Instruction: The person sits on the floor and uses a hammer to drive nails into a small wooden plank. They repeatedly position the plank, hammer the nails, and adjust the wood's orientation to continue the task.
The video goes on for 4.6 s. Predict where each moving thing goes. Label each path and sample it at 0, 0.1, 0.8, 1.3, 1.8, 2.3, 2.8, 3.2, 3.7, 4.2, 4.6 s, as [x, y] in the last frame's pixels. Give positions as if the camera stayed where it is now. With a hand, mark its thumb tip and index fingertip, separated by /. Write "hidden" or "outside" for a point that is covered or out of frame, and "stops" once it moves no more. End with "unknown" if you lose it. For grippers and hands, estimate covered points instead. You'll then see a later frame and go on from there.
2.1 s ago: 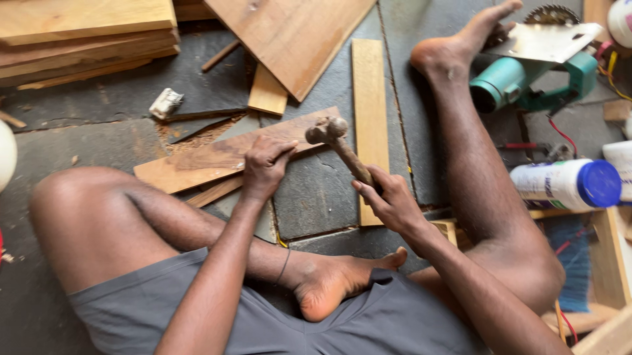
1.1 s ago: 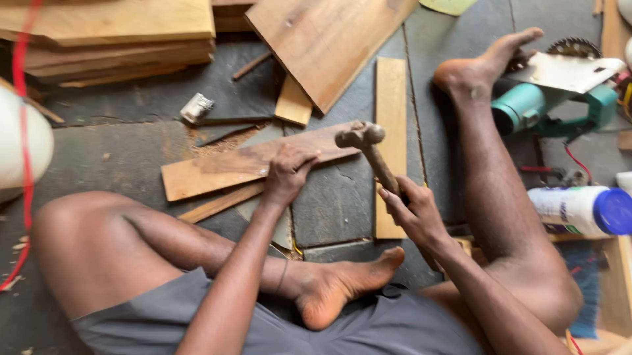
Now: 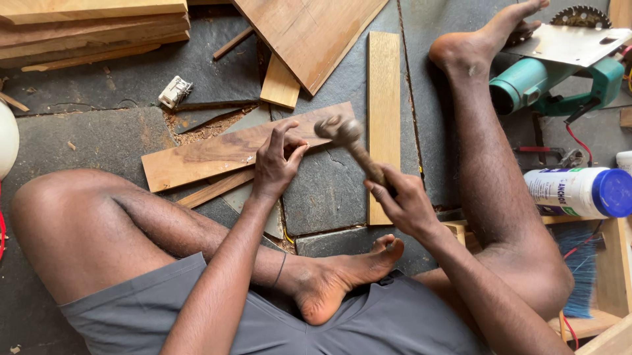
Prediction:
ball-peen hammer: [367, 165] [355, 166] [342, 166] [349, 164] [421, 140] [438, 127] [451, 122] [446, 118] [426, 149] stops
brown grained wooden plank: [248, 148] [248, 148] [250, 150] [251, 148] [250, 146] [260, 141] [270, 139] [272, 141] [269, 140] [257, 149] [257, 152]
thin wooden strip: [223, 185] [223, 185] [223, 185] [223, 185] [223, 185] [223, 185] [223, 185] [223, 185] [284, 158] [294, 160] [301, 165]
small nail: [309, 146] [309, 146] [304, 148] hidden hidden hidden [333, 129] stops
left hand: [305, 146]/[294, 121] [305, 146]/[293, 122] [305, 146]/[294, 127] [305, 147]/[297, 132] [306, 158]/[306, 141] [318, 145]/[315, 139] [328, 140]/[323, 135] [331, 150]/[317, 95] [309, 145]/[316, 97] [294, 163]/[303, 120] [289, 170]/[302, 119]
right hand: [367, 184]/[368, 173] [361, 187]/[362, 170] [354, 184]/[358, 170] [357, 185]/[361, 171] [408, 159]/[411, 155] [416, 154]/[417, 151] [424, 139]/[428, 139] [423, 140]/[437, 127] [326, 144]/[343, 128] [316, 161]/[323, 155] [346, 154]/[347, 146]

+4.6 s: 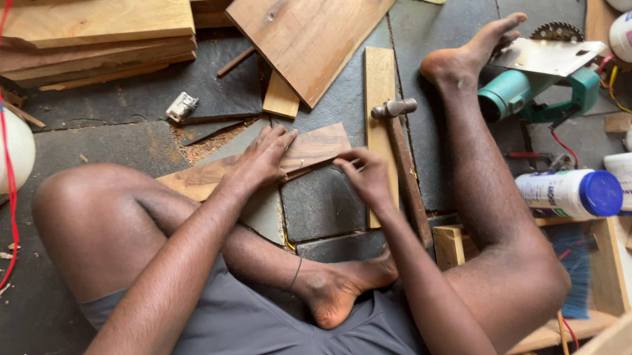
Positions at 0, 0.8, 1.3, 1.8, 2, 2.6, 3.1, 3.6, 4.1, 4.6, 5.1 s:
ball-peen hammer: [405, 164] [405, 164] [402, 151] [386, 158] [348, 182] [344, 181] [325, 189] [319, 193] stops
brown grained wooden plank: [252, 164] [254, 164] [253, 160] [241, 171] stops
left hand: [284, 180]/[295, 130] [279, 187]/[293, 137] [300, 172]/[297, 132] [293, 176]/[292, 163] [292, 177]/[292, 172] [282, 174]/[283, 173] [286, 172]/[288, 171] [286, 172]/[288, 172] [287, 173]/[287, 174] [287, 184]/[275, 149] [287, 181]/[274, 150]
right hand: [338, 163]/[339, 155] [384, 153]/[387, 141] [394, 174]/[414, 146] [387, 172]/[389, 180] [356, 193]/[369, 197] [347, 192]/[358, 191] [341, 202]/[347, 195] [344, 204]/[348, 192] stops

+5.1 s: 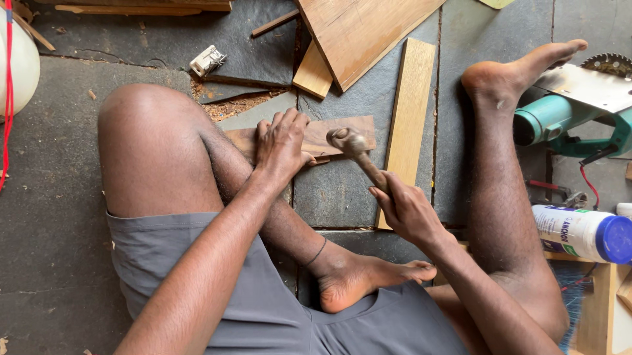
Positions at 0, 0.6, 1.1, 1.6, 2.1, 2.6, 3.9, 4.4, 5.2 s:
ball-peen hammer: [372, 173] [379, 181] [378, 178] [362, 176] [362, 173] [354, 173] [358, 170] [402, 156] [407, 145]
brown grained wooden plank: [267, 143] [267, 146] [268, 145] [268, 144] [267, 144] [266, 144] [266, 142] [270, 138] [274, 114]
left hand: [312, 159]/[307, 125] [311, 160]/[304, 125] [311, 159]/[304, 124] [310, 158]/[303, 123] [314, 157]/[303, 123] [306, 154]/[303, 122] [308, 156]/[303, 122] [309, 150]/[303, 136] [313, 117]/[313, 110]
right hand: [374, 193]/[379, 183] [376, 192]/[380, 181] [373, 190]/[375, 185] [363, 194]/[373, 190] [361, 189]/[368, 183] [355, 188]/[364, 187] [358, 187]/[367, 184] [395, 164]/[400, 179] [397, 155]/[400, 171]

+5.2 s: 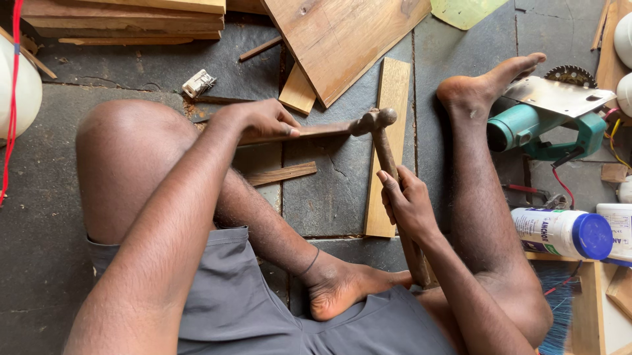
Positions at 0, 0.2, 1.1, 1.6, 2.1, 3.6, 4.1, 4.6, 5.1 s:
ball-peen hammer: [388, 165] [389, 163] [401, 157] [401, 165] [401, 165] [409, 158] [368, 178] [352, 183] [345, 186]
brown grained wooden plank: [262, 137] [261, 156] [259, 161] [259, 161] [251, 160] [212, 158] stops
left hand: [300, 139]/[300, 132] [298, 169]/[299, 146] [203, 103]/[186, 68] [203, 83]/[206, 78] [195, 76]/[203, 86] [297, 167]/[294, 163] [298, 168]/[295, 162] [292, 167]/[292, 165] [293, 169]/[291, 163]
right hand: [381, 174]/[385, 189] [382, 173]/[388, 190] [401, 170]/[413, 153] [350, 180]/[356, 137] [328, 177]/[329, 132] [406, 171]/[415, 162] [372, 196]/[370, 196] [357, 201]/[362, 202] [350, 204]/[352, 204]

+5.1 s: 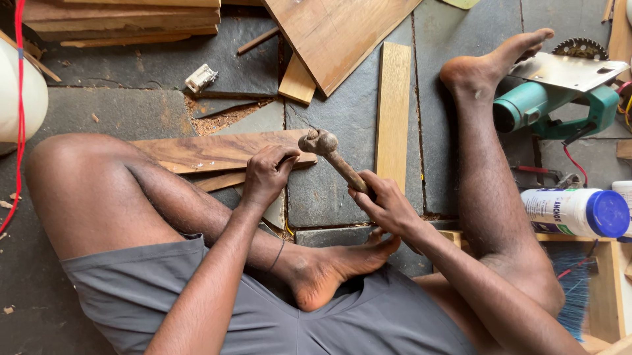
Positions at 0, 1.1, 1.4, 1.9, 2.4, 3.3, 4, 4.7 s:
ball-peen hammer: [349, 175] [346, 177] [346, 173] [343, 175] [349, 174] [593, 120] [385, 145] [428, 151]
brown grained wooden plank: [215, 153] [215, 153] [215, 153] [215, 153] [215, 153] [230, 163] [194, 167] [203, 142]
left hand: [296, 160]/[294, 155] [296, 160]/[285, 150] [297, 161]/[286, 151] [296, 161]/[286, 151] [295, 162]/[284, 149] [287, 159]/[302, 145] [270, 173]/[280, 169] [304, 135]/[306, 139]
right hand: [354, 193]/[357, 193] [348, 193]/[351, 185] [350, 191]/[357, 186] [347, 193]/[354, 190] [353, 190]/[358, 186] [572, 148]/[554, 137] [381, 147]/[388, 144] [418, 157]/[430, 147]

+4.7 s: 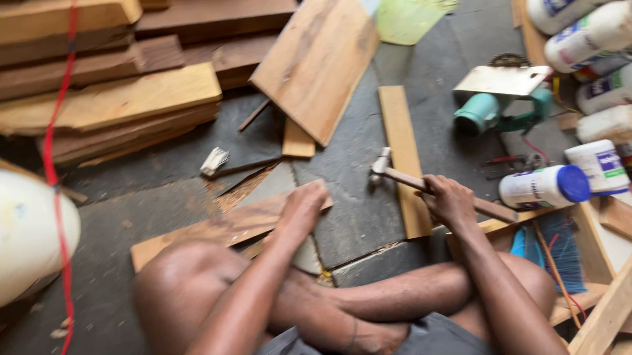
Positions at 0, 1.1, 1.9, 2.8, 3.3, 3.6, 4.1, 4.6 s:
ball-peen hammer: [427, 186] [442, 197] stops
brown grained wooden plank: [232, 226] [240, 237] [238, 233] [241, 228] [237, 229] [232, 221] [227, 226] [250, 222]
thin wooden strip: [254, 248] [254, 248] [254, 248] [254, 248] [254, 248] [251, 248] [278, 233] [239, 260]
left hand: [318, 197]/[320, 199] [315, 212]/[308, 206] [311, 195]/[317, 191] [322, 207]/[323, 194] [307, 198]/[309, 194] [283, 181]/[283, 175] [275, 179]/[277, 170] [309, 181]/[312, 179]
right hand: [418, 192]/[426, 181] [322, 231]/[312, 197] [323, 226]/[320, 196] [371, 204]/[365, 180] [333, 219]/[322, 178] [326, 204]/[315, 170] [320, 219]/[325, 181] [342, 217]/[335, 189]

